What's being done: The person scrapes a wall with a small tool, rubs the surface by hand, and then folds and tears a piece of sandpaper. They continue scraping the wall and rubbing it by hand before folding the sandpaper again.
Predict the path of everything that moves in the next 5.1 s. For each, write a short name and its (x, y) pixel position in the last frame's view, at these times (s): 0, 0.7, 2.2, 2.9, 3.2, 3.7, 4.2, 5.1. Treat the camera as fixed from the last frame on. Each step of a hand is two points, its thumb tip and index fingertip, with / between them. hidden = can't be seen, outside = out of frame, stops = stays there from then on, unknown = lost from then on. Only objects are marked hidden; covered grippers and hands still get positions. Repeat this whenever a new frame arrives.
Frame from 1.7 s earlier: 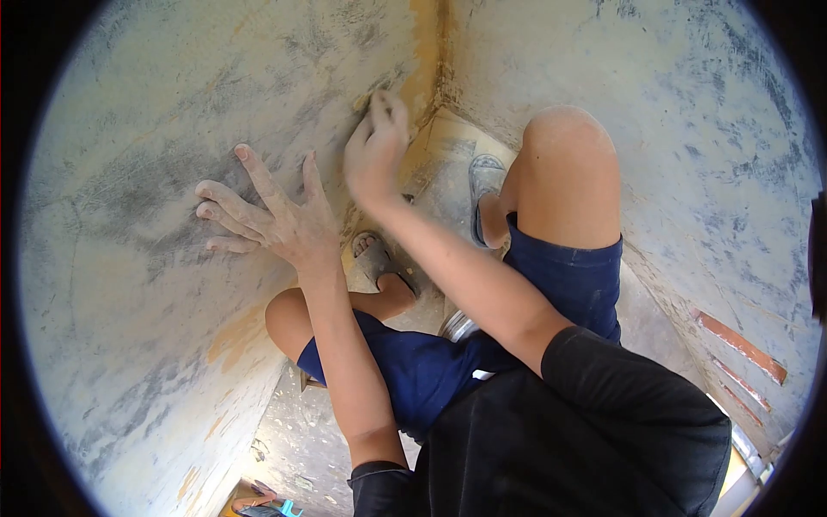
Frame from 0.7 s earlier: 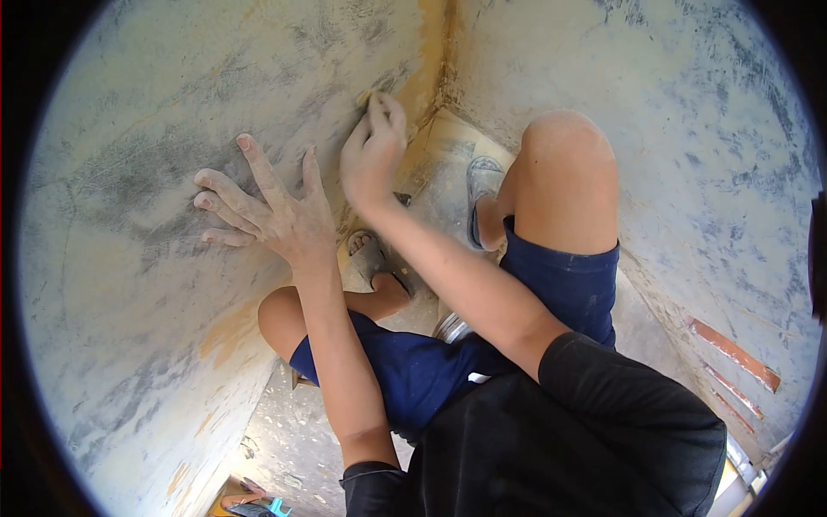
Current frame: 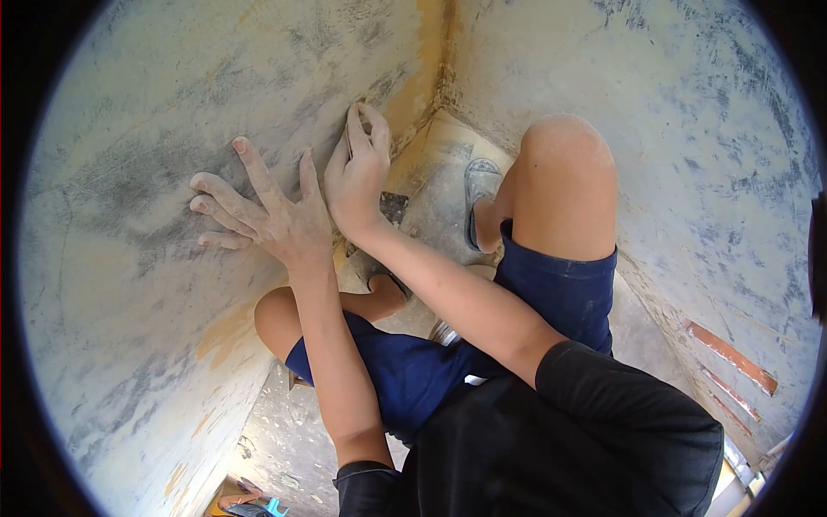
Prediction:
right hand: (349, 136)/(352, 111) (352, 136)/(359, 106) (354, 129)/(358, 105) (344, 144)/(343, 120) (357, 125)/(362, 101) (377, 112)/(382, 94) (356, 132)/(361, 113) (352, 131)/(357, 109)

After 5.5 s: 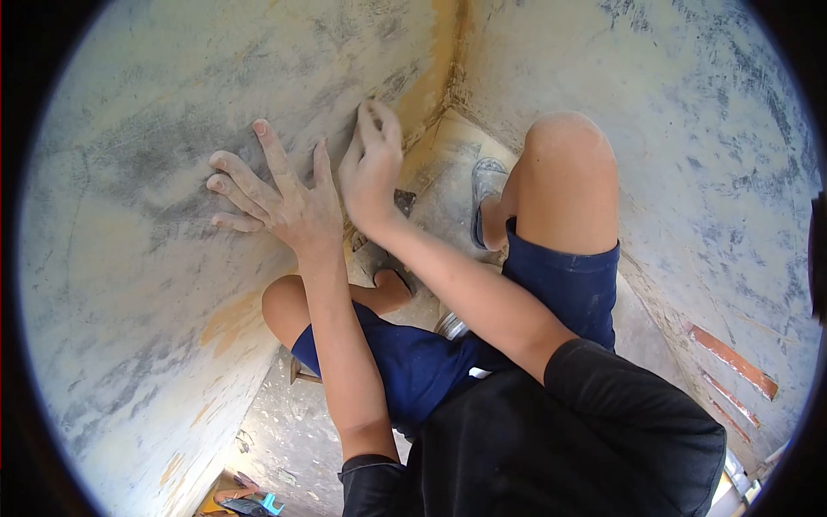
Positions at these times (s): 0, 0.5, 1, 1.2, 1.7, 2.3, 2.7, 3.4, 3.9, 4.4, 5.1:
worn dark sandpaper piece: (370, 111) (396, 101) (372, 110) (391, 93) (371, 117) (374, 106) (370, 115) (381, 96) (369, 114) (383, 98) (377, 105)
right hand: (365, 125)/(369, 103) (393, 113)/(399, 95) (373, 125)/(375, 104) (386, 109)/(391, 90) (361, 131)/(361, 111) (369, 121)/(372, 99) (360, 131)/(359, 109) (378, 112)/(379, 90) (360, 131)/(360, 108) (381, 114)/(383, 93) (376, 118)/(375, 96)

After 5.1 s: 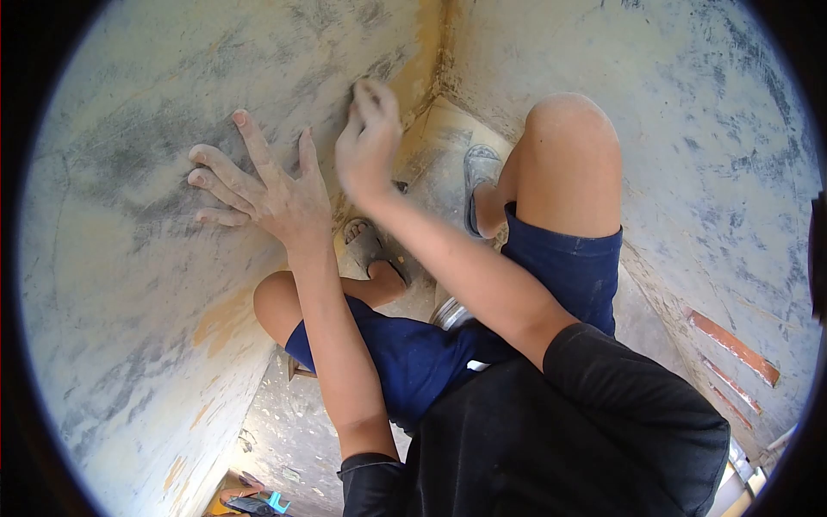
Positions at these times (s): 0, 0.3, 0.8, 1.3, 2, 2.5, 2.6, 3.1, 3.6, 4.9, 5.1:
worn dark sandpaper piece: (362, 92) (361, 90) (388, 123) (386, 149) (379, 119) (375, 85) stops
left hand: (311, 133)/(244, 113) (312, 133)/(243, 113) (323, 136)/(276, 111) (351, 142)/(347, 130) (315, 128)/(355, 120) (300, 161)/(294, 154) (292, 165)/(285, 159) (277, 180)/(269, 177) (277, 176)/(269, 173) (294, 158)/(215, 161) (295, 155)/(216, 155)
right hand: (361, 105)/(360, 83) (360, 109)/(362, 86) (395, 103)/(392, 101) (371, 137)/(361, 132) (362, 123)/(364, 111) (370, 91)/(384, 72) (362, 100)/(380, 75) (359, 113)/(377, 78) (360, 110)/(373, 73) (370, 108)/(383, 77) (369, 107)/(383, 76)

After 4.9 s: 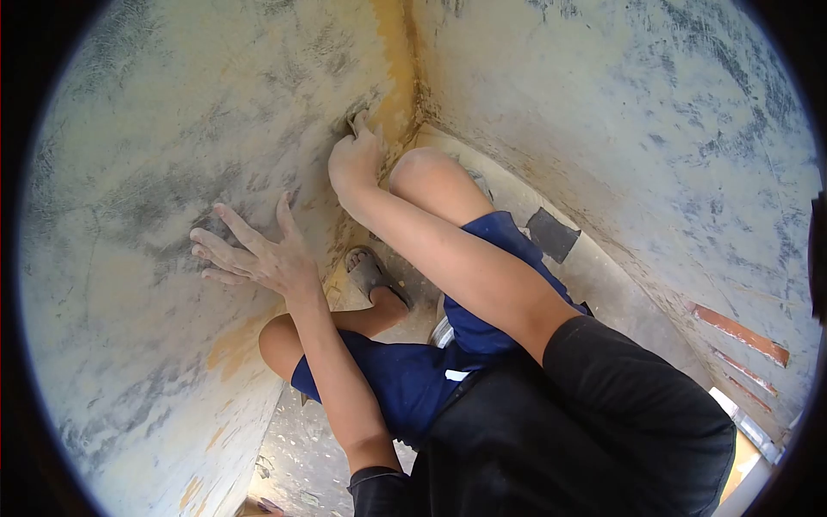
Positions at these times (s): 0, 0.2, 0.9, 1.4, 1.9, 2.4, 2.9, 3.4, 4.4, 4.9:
worn dark sandpaper piece: (355, 124) (351, 124) (343, 130) (370, 124) (335, 135) (332, 136) (334, 135) (336, 135) (372, 120) (376, 159)
right hand: (351, 142)/(362, 112) (350, 142)/(361, 111) (347, 144)/(355, 115) (363, 135)/(364, 124) (337, 155)/(347, 123) (333, 156)/(341, 125) (335, 155)/(341, 121) (334, 156)/(340, 120) (362, 134)/(356, 128) (381, 159)/(371, 155)

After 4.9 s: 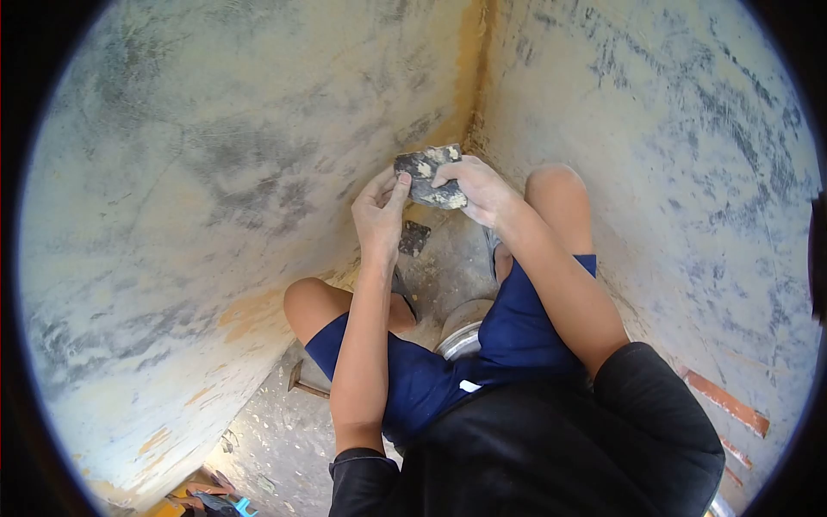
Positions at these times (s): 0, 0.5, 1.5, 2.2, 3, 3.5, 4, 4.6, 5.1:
worn dark sandpaper piece: (430, 177) (429, 176) (408, 150) (404, 145) (404, 140) (411, 134) (405, 142) stops
left hand: (404, 175)/(395, 168) (416, 150)/(422, 153) (401, 155)/(399, 145) (398, 150)/(394, 157) (396, 152)/(395, 159) (403, 148)/(403, 154) (393, 153)/(391, 161) (397, 151)/(396, 159) (399, 151)/(399, 161)
right hand: (436, 178)/(428, 173) (436, 201)/(420, 171) (414, 140)/(415, 137) (412, 135)/(416, 131) (414, 129)/(416, 127) (422, 124)/(427, 124) (410, 128)/(418, 126) (412, 132)/(421, 128) (416, 131)/(426, 129)

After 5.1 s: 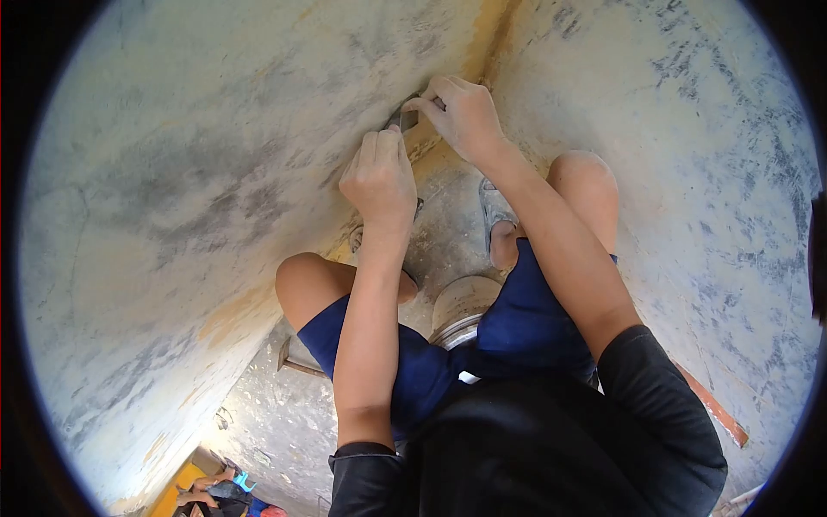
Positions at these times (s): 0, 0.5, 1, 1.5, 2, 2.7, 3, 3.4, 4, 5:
worn dark sandpaper piece: (404, 118) (405, 117) (413, 110) (405, 117) (407, 117) (374, 151) (380, 176) (372, 196) (363, 198) (343, 230)
left hand: (395, 131)/(395, 145) (395, 131)/(393, 137) (404, 132)/(402, 139) (398, 130)/(396, 140) (399, 128)/(395, 137) (367, 170)/(365, 180) (372, 193)/(362, 202) (357, 219)/(345, 217) (344, 227)/(332, 244) (324, 239)/(317, 252)
right hand: (417, 104)/(430, 102) (415, 102)/(432, 103) (422, 96)/(443, 102) (418, 101)/(439, 106) (418, 102)/(436, 106) (379, 141)/(405, 135) (396, 182)/(402, 161) (404, 184)/(383, 171) (415, 179)/(385, 134) (385, 226)/(368, 212)

